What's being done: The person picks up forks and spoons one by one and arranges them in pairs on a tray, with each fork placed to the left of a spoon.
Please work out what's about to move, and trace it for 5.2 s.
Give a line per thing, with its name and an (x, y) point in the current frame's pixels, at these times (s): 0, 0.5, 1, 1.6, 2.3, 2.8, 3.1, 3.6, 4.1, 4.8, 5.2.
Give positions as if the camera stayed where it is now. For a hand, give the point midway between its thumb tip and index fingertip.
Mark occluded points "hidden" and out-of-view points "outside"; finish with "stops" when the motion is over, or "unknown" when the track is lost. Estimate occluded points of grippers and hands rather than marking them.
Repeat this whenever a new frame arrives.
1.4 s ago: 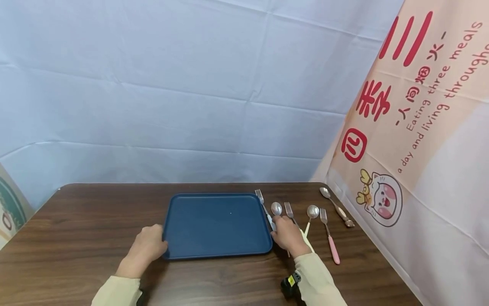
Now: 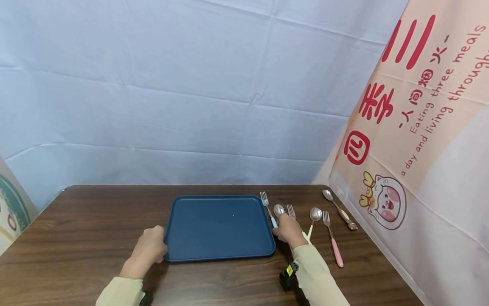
fork with light blue handle: (271, 216) (272, 216) (273, 213) (272, 213) (259, 216) (252, 217) (247, 219) (235, 219) (218, 223) (198, 223) (190, 225)
right hand: (282, 230) (282, 231) (284, 227) (283, 226) (272, 230) (263, 231) (257, 232) (245, 233) (227, 239) (205, 239) (197, 239)

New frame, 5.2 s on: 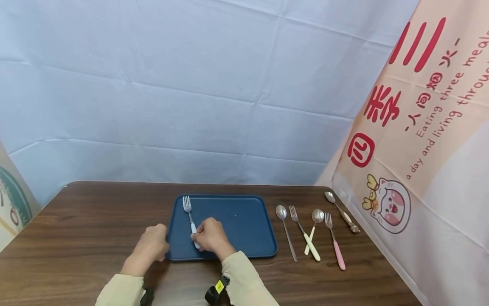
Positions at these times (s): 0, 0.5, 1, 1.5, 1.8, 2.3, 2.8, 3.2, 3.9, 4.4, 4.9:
fork with light blue handle: (192, 224) (188, 225) (184, 228) stops
right hand: (199, 238) (193, 241) (188, 246) (186, 245) (186, 245) (185, 245) (185, 244) (187, 243) (195, 237) (199, 239) (212, 239)

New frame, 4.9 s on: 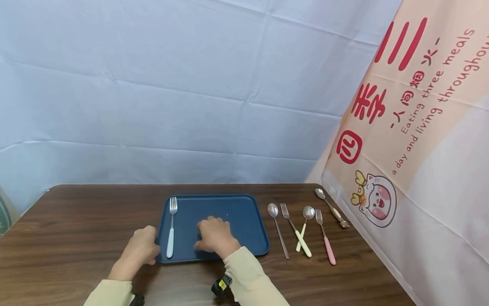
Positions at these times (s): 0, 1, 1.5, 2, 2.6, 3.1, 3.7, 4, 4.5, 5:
right hand: (202, 237) (234, 231) (249, 230) (260, 229) (282, 232) (289, 236) stops

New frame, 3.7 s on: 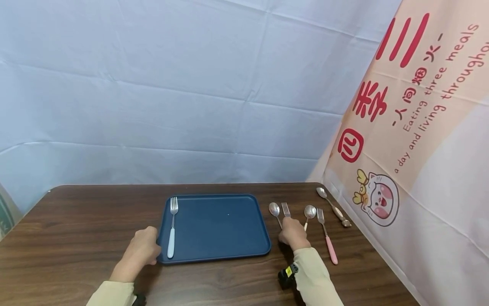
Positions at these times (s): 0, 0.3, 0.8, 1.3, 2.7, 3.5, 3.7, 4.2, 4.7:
all-steel spoon: (280, 225) (282, 225) (283, 224) (282, 224) (281, 222) (259, 222) (252, 223) (235, 225) (223, 224)
right hand: (291, 234) (290, 235) (289, 235) (289, 234) (286, 230) (267, 230) (261, 230) (244, 232) (231, 232)

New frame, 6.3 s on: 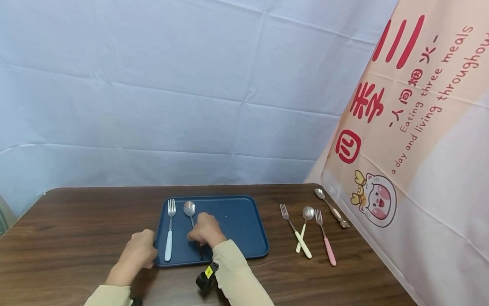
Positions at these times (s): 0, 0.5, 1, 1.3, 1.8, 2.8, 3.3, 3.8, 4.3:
right hand: (199, 236) (196, 236) (192, 233) (190, 233) (188, 234) (189, 234) (191, 235) (185, 236) (185, 236)

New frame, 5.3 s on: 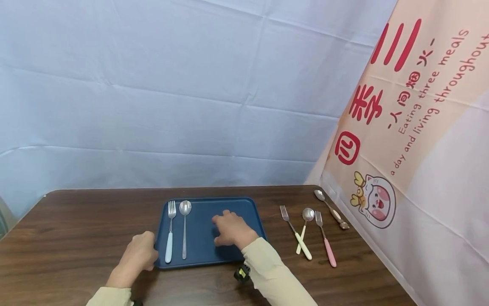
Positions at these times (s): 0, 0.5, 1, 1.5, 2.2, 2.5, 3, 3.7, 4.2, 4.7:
fork with cream handle: (296, 233) (296, 233) (296, 233) (296, 233) (296, 233) (296, 233) (289, 225) stops
right hand: (220, 231) (235, 231) (249, 231) (265, 231) (282, 233) (288, 233) (296, 238) (301, 243) (301, 242) (300, 237)

